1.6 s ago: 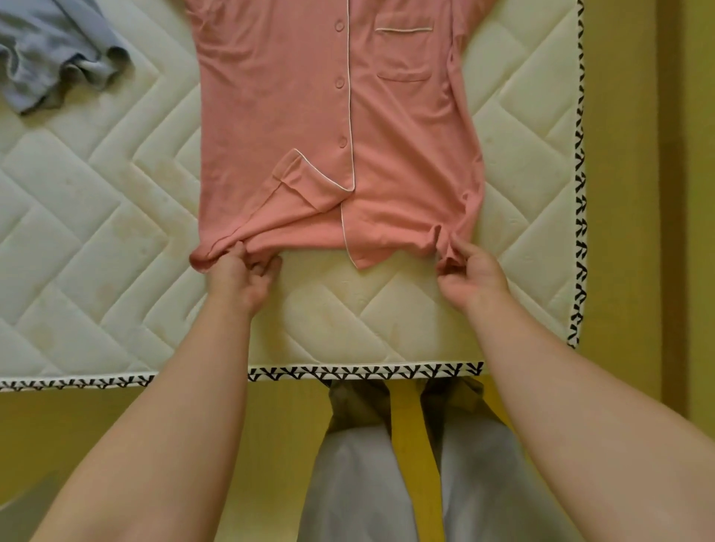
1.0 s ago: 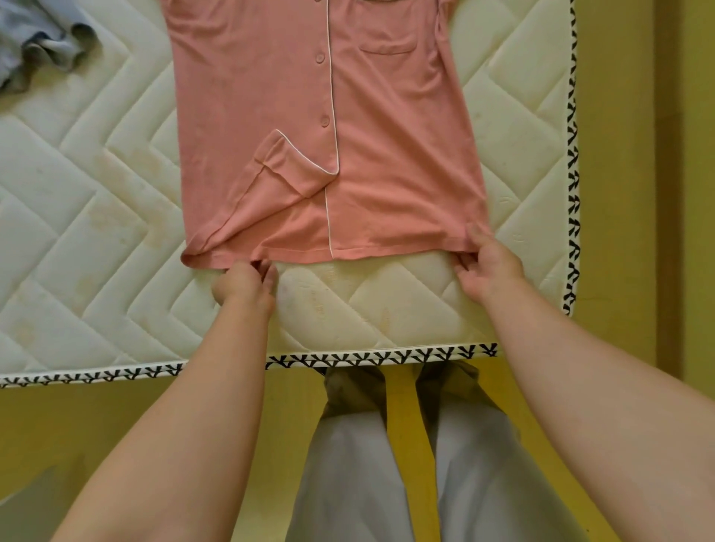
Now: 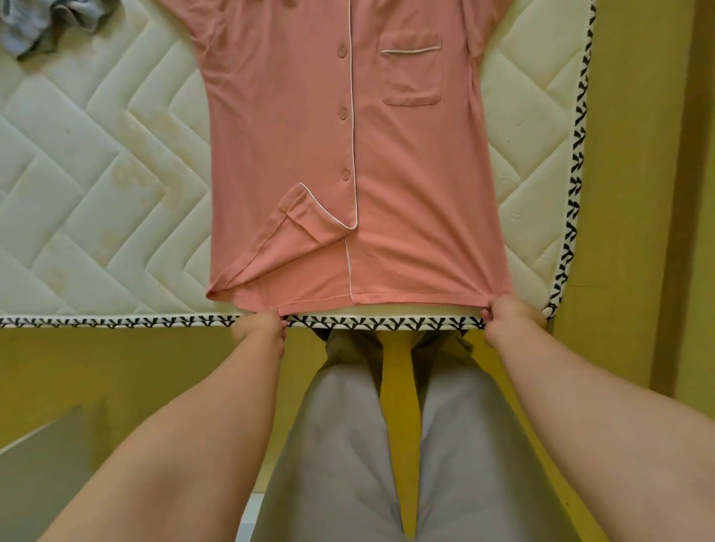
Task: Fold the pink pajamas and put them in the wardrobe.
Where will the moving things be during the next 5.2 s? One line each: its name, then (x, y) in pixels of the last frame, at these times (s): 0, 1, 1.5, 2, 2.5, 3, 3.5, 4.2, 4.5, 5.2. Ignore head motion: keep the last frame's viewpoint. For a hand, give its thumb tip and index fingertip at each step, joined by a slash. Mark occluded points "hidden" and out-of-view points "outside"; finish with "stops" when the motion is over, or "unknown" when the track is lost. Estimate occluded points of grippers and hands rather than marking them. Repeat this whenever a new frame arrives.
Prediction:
pink pajama top: (349, 123) (342, 131) (350, 100) (362, 82) (342, 3) outside outside (351, 94) (348, 108) (346, 98)
left hand: (270, 312)/(271, 313) (207, 304)/(217, 294) (366, 276)/(359, 265) (421, 150)/(411, 155) outside outside outside (244, 88)/(262, 110) (234, 117)/(229, 133) (221, 114)/(231, 146)
right hand: (490, 298)/(498, 296) (347, 263)/(325, 246) (438, 250)/(418, 245) (558, 70)/(548, 56) outside outside outside outside outside outside

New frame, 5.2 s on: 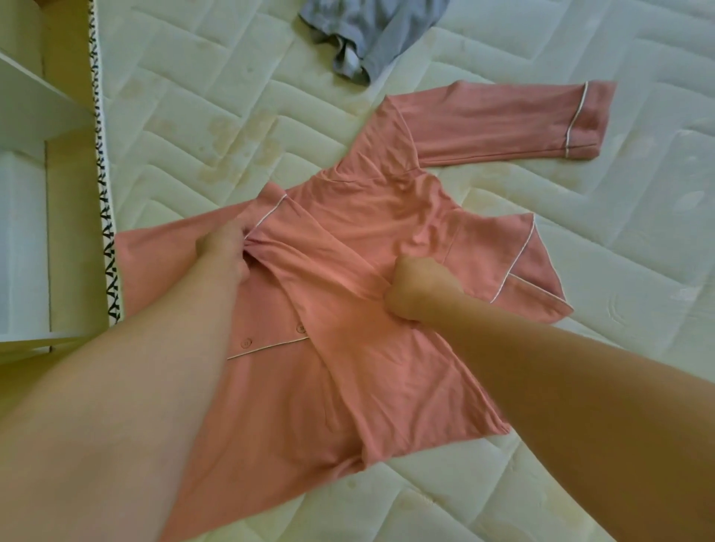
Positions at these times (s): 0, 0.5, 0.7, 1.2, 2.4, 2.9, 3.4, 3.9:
pink pajama top: (330, 324) (338, 320) (340, 318) (348, 310) (311, 317) (321, 328) (308, 323) (295, 333)
left hand: (260, 211)/(250, 223) (280, 207)/(291, 194) (310, 192)/(313, 180) (364, 179)/(343, 164) (304, 190)/(320, 180) (313, 269)/(288, 267) (300, 331)/(284, 339) (280, 397)/(288, 387)
right hand: (409, 302)/(402, 293) (558, 139)/(544, 155) (546, 138)/(545, 133) outside (327, 297)/(327, 276) (360, 284)/(367, 276) (421, 162)/(423, 168) (306, 331)/(326, 319)

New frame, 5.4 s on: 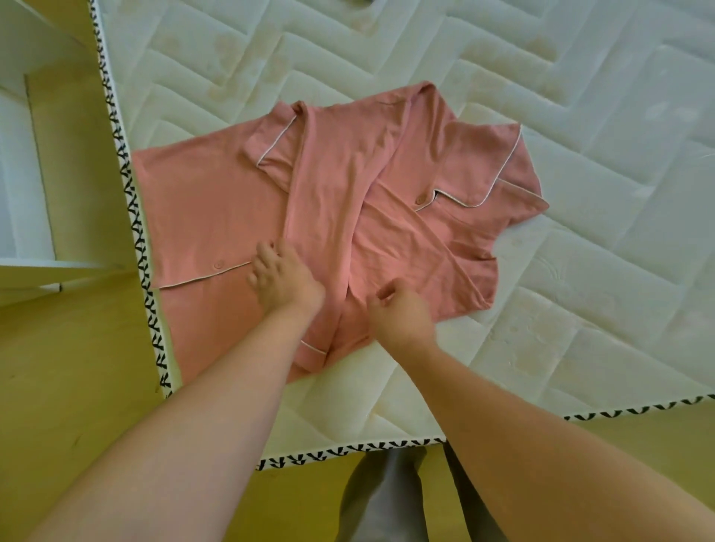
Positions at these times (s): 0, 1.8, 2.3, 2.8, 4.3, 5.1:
pink pajama top: (330, 229) (585, 196) (408, 235) (388, 235) (447, 227) (469, 235)
left hand: (308, 281)/(283, 247) outside (325, 122)/(330, 116) (340, 156)/(337, 139) (364, 171)/(361, 150) (456, 149)/(458, 131)
right hand: (378, 300)/(378, 298) outside (393, 338)/(384, 315) (483, 257)/(507, 238) (477, 314)/(487, 311) (542, 319)/(538, 319)

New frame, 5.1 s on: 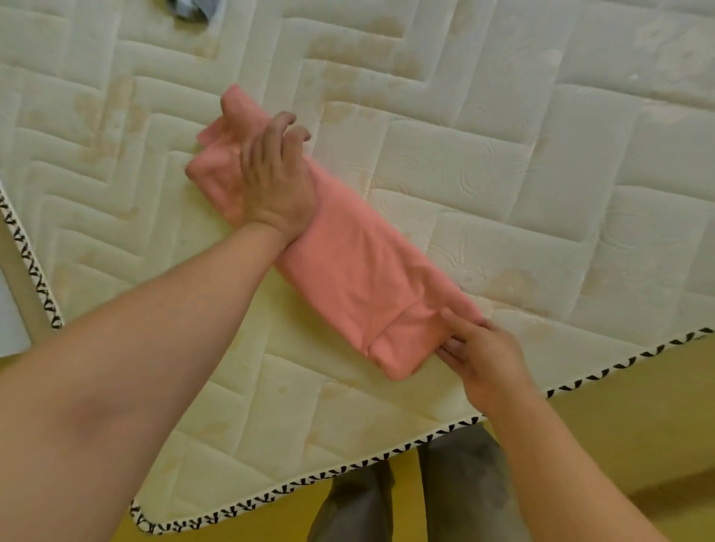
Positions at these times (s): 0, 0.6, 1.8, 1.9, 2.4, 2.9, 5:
pink pajama top: (341, 246) (338, 255) (322, 307) (340, 325) (355, 323) (364, 320) (343, 289)
left hand: (301, 160)/(303, 139) (338, 224)/(352, 183) (276, 293)/(312, 264) (289, 325)/(324, 296) (341, 170)/(303, 143) (308, 141)/(285, 108) (276, 289)/(345, 286)
right hand: (436, 317)/(440, 315) (399, 301)/(404, 303) (356, 475)/(318, 412) (376, 484)/(354, 443) (373, 497)/(366, 449) (397, 438)/(406, 421) (314, 205)/(309, 197)

